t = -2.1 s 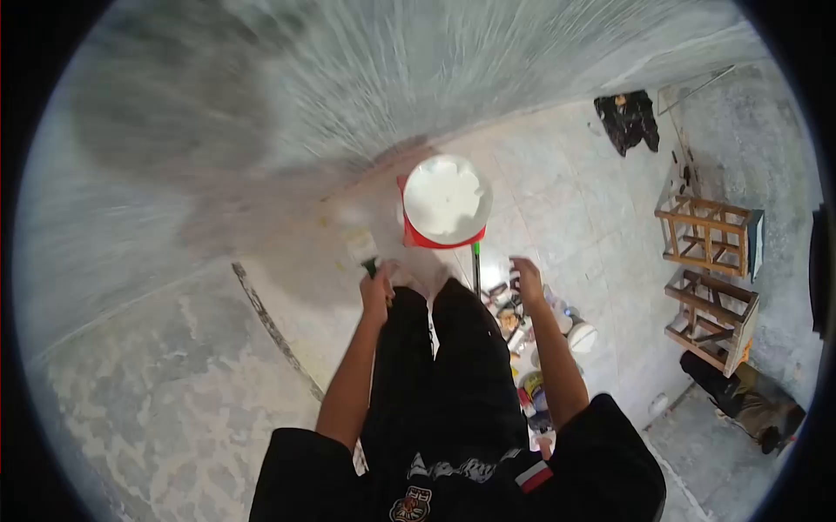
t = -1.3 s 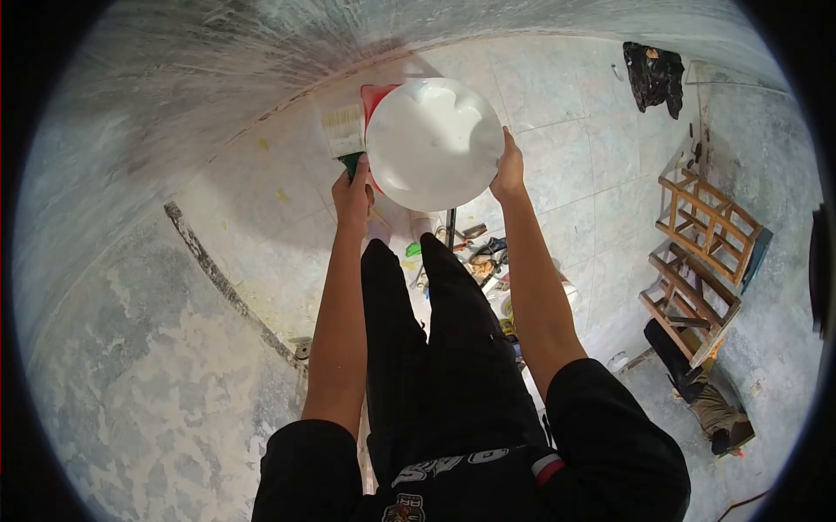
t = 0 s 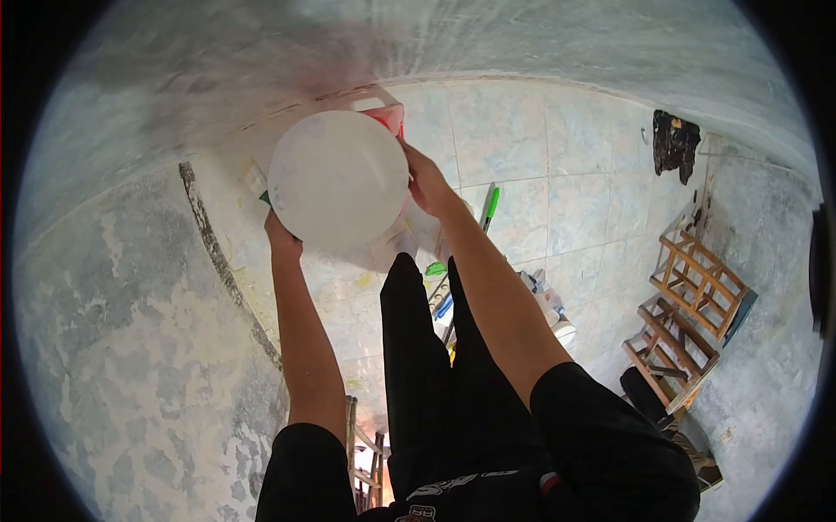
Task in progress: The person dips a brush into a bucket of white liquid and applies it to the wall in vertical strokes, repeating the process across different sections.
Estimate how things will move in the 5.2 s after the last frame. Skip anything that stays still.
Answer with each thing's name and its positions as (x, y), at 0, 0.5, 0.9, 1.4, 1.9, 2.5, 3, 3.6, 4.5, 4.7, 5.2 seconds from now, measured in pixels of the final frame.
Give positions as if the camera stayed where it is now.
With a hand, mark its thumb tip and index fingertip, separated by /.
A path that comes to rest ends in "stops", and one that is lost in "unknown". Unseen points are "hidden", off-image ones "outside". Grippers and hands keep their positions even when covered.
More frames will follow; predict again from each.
green-handled paintbrush: (265, 194) (231, 225) (208, 286) (251, 215) (248, 201) (253, 207) (262, 213) (306, 236) (315, 255) (314, 255) (301, 256)
white paint bowl: (338, 181) (284, 199) (274, 205) stops
left hand: (281, 196)/(287, 186) (240, 228)/(250, 224) (215, 293)/(229, 280) (257, 221)/(276, 218) (258, 199)/(275, 193) (261, 213)/(285, 209) (275, 219)/(290, 216) (300, 283)/(327, 291) (324, 255)/(325, 278) (324, 256)/(324, 279) (312, 261)/(315, 284)
right hand: (400, 149)/(393, 138) (335, 163)/(326, 158) (328, 231)/(320, 225) (279, 241)/(279, 229) (261, 207)/(264, 220) (267, 228)/(276, 218) (273, 229)/(283, 214) (323, 246)/(337, 250) (316, 276)/(324, 290) (315, 278)/(323, 292) (301, 293)/(309, 304)

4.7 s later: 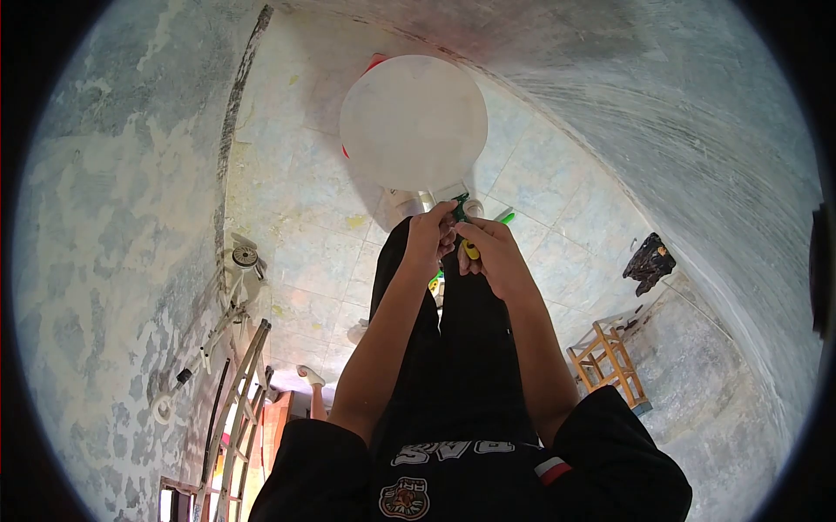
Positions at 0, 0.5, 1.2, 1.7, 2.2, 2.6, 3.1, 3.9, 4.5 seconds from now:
green-handled paintbrush: (457, 200) (465, 198) (463, 186) (470, 197) (474, 205) (463, 192) (457, 204) (466, 208) (532, 292)
left hand: (451, 203)/(442, 222) (454, 204)/(449, 226) (469, 189)/(490, 203) (474, 201)/(491, 215) (478, 209)/(484, 228) (464, 201)/(490, 215) (461, 209)/(481, 217) (484, 214)/(501, 221) (540, 328)/(546, 283)
right hand: (461, 223)/(455, 237) (466, 233)/(456, 244) (470, 228)/(481, 207) (482, 232)/(481, 221) (486, 243)/(484, 232) (479, 241)/(482, 223) (473, 244)/(477, 223) (493, 252)/(493, 233) (545, 349)/(524, 353)

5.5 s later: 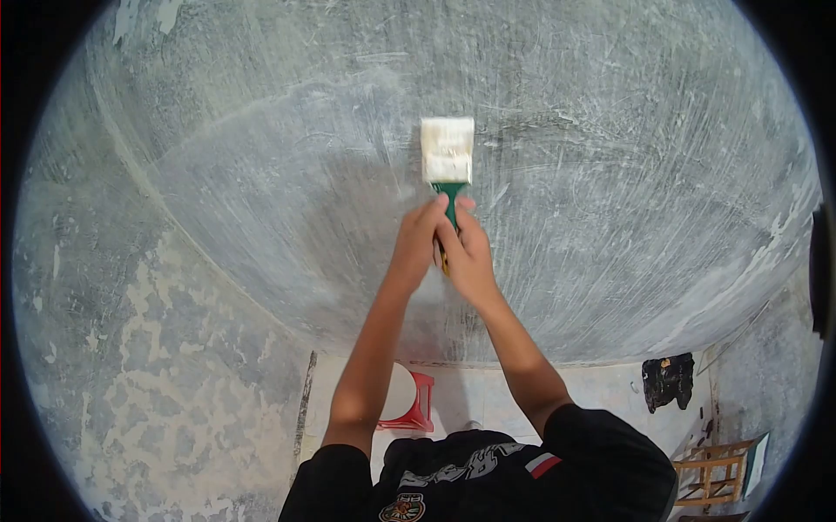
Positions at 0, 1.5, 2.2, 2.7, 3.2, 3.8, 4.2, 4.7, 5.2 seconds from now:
green-handled paintbrush: (448, 180) (440, 133) (456, 248) (439, 192) (450, 180) (462, 287) (462, 211) (468, 187) (480, 275)
left hand: (442, 198)/(467, 210) (434, 140)/(448, 169) (454, 253)/(463, 267) (435, 201)/(456, 220) (449, 187)/(464, 208) (460, 288)/(462, 307) (456, 215)/(467, 232) (468, 196)/(481, 216) (480, 280)/(488, 295)
right hand: (441, 219)/(433, 226) (434, 165)/(429, 186) (453, 271)/(445, 268) (437, 232)/(427, 234) (448, 210)/(434, 220) (457, 299)/(449, 312) (454, 234)/(448, 250) (468, 217)/(458, 233) (479, 294)/(471, 305)

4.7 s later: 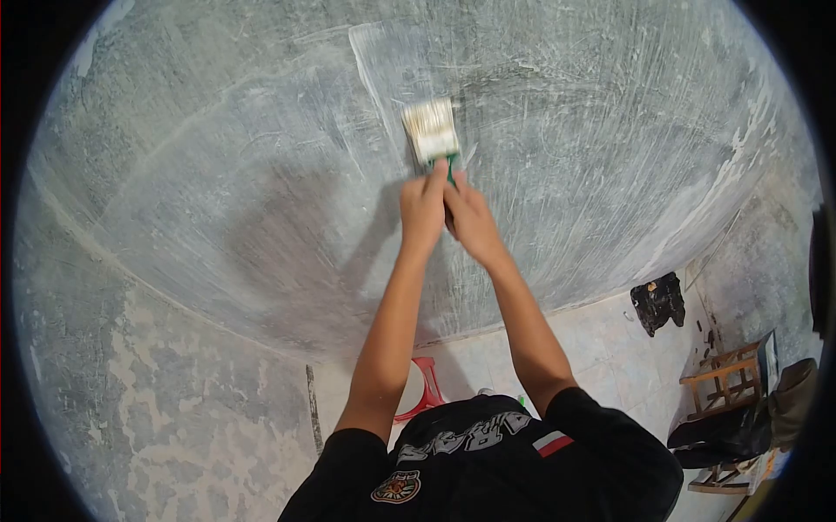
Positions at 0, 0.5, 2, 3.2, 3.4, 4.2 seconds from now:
green-handled paintbrush: (439, 154) (463, 244) (442, 264) (429, 168) (434, 233) (449, 274)
left hand: (442, 164)/(458, 182) (465, 248)/(476, 261) (445, 268)/(453, 278) (432, 178)/(444, 193) (437, 237)/(447, 249) (450, 275)/(454, 287)
right hand: (446, 186)/(439, 204) (467, 263)/(462, 276) (451, 278)/(443, 282) (439, 200)/(430, 215) (443, 251)/(435, 251) (449, 289)/(444, 294)

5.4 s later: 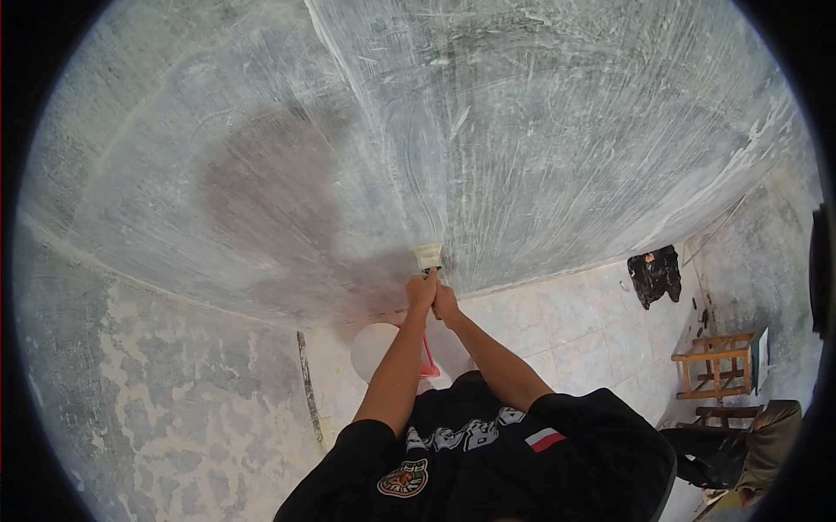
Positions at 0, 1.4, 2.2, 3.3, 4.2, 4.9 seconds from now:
green-handled paintbrush: (431, 266) (446, 230) (431, 265) (428, 263) (431, 260) (437, 245)
left hand: (435, 264)/(430, 278) (446, 236)/(452, 243) (433, 268)/(436, 284) (428, 267)/(436, 278) (428, 264)/(436, 274) (440, 254)/(449, 261)
right hand: (435, 274)/(424, 285) (449, 248)/(441, 249) (434, 281)/(427, 290) (432, 279)/(425, 288) (433, 276)/(425, 278) (444, 265)/(436, 272)

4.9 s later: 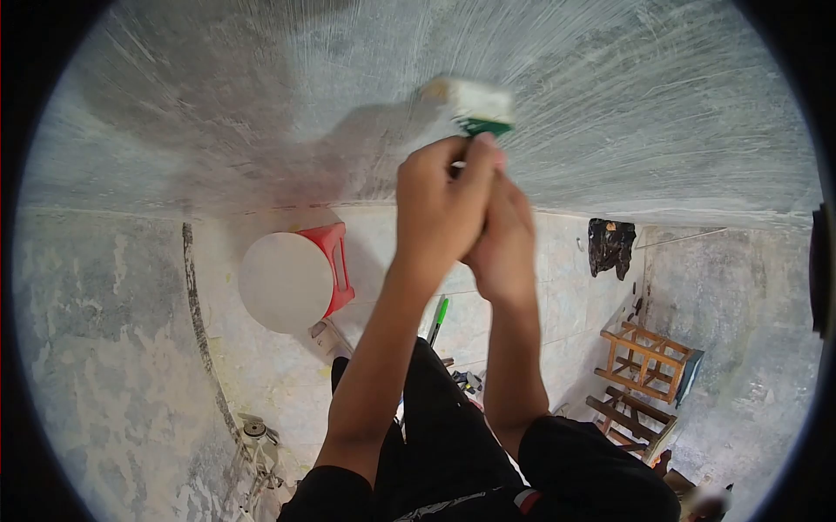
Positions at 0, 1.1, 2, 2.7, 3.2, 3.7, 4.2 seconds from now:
green-handled paintbrush: (482, 119) (402, 199) (412, 149) (390, 204) (432, 184) (417, 169) (407, 196)
left hand: (488, 142)/(491, 166) (401, 205)/(405, 212) (413, 168)/(420, 168) (391, 210)/(396, 215) (435, 202)/(432, 197) (417, 189)/(415, 189) (405, 201)/(406, 207)
right hand: (485, 173)/(456, 182) (403, 215)/(390, 220) (416, 178)/(396, 169) (397, 222)/(387, 218) (424, 210)/(429, 193) (411, 187)/(405, 175) (405, 221)/(400, 208)

